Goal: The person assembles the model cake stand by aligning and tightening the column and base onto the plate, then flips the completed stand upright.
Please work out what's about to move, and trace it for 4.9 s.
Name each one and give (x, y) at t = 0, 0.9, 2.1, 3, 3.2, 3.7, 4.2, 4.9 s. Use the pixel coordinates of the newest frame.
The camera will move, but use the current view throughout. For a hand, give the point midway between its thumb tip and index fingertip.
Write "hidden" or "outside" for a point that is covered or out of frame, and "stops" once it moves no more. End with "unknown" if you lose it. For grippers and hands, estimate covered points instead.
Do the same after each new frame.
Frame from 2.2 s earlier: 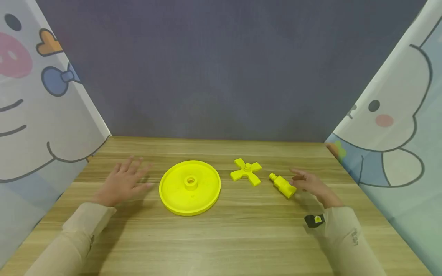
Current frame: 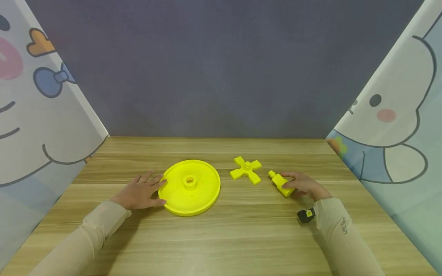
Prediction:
yellow threaded column: (282, 184) (281, 183) (271, 168) (262, 167) (260, 168) (255, 169) (243, 170) (227, 171)
right hand: (284, 184) (285, 181) (276, 167) (267, 166) (265, 167) (259, 168) (246, 169) (228, 170)

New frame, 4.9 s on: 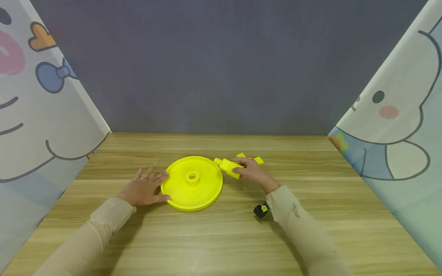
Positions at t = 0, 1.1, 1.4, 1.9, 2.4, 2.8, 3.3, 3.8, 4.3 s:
yellow threaded column: (229, 168) (210, 162) (208, 160) (204, 161) (203, 164) (199, 168) (197, 168) (195, 167) (193, 169)
right hand: (230, 166) (211, 163) (208, 160) (201, 161) (200, 164) (198, 166) (192, 164) (190, 162) (185, 165)

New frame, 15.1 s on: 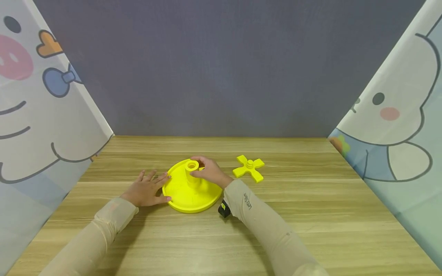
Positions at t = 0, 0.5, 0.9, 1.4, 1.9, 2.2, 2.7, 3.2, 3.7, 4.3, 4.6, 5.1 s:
right hand: (187, 168) (187, 168) (187, 169) (188, 169) (186, 169) (186, 168) (186, 169) (187, 169) (212, 164) (247, 168) (256, 170) (257, 174)

